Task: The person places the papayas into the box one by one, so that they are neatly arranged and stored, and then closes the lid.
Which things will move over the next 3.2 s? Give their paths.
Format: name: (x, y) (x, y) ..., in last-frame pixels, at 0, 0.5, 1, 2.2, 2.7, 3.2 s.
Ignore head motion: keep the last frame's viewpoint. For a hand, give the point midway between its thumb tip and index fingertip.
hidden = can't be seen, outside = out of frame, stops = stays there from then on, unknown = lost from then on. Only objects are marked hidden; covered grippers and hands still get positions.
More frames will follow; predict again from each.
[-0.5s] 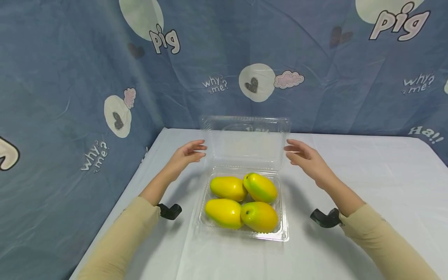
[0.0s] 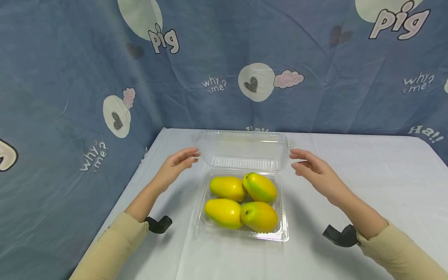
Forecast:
clear plastic box with hinged lid: (243, 171) (242, 191) (242, 199) (242, 203) (243, 202) (246, 201)
left hand: (189, 154) (184, 172) (189, 198) (188, 225) (192, 227) (195, 222)
right hand: (285, 158) (284, 182) (282, 209) (278, 229) (277, 221) (278, 226)

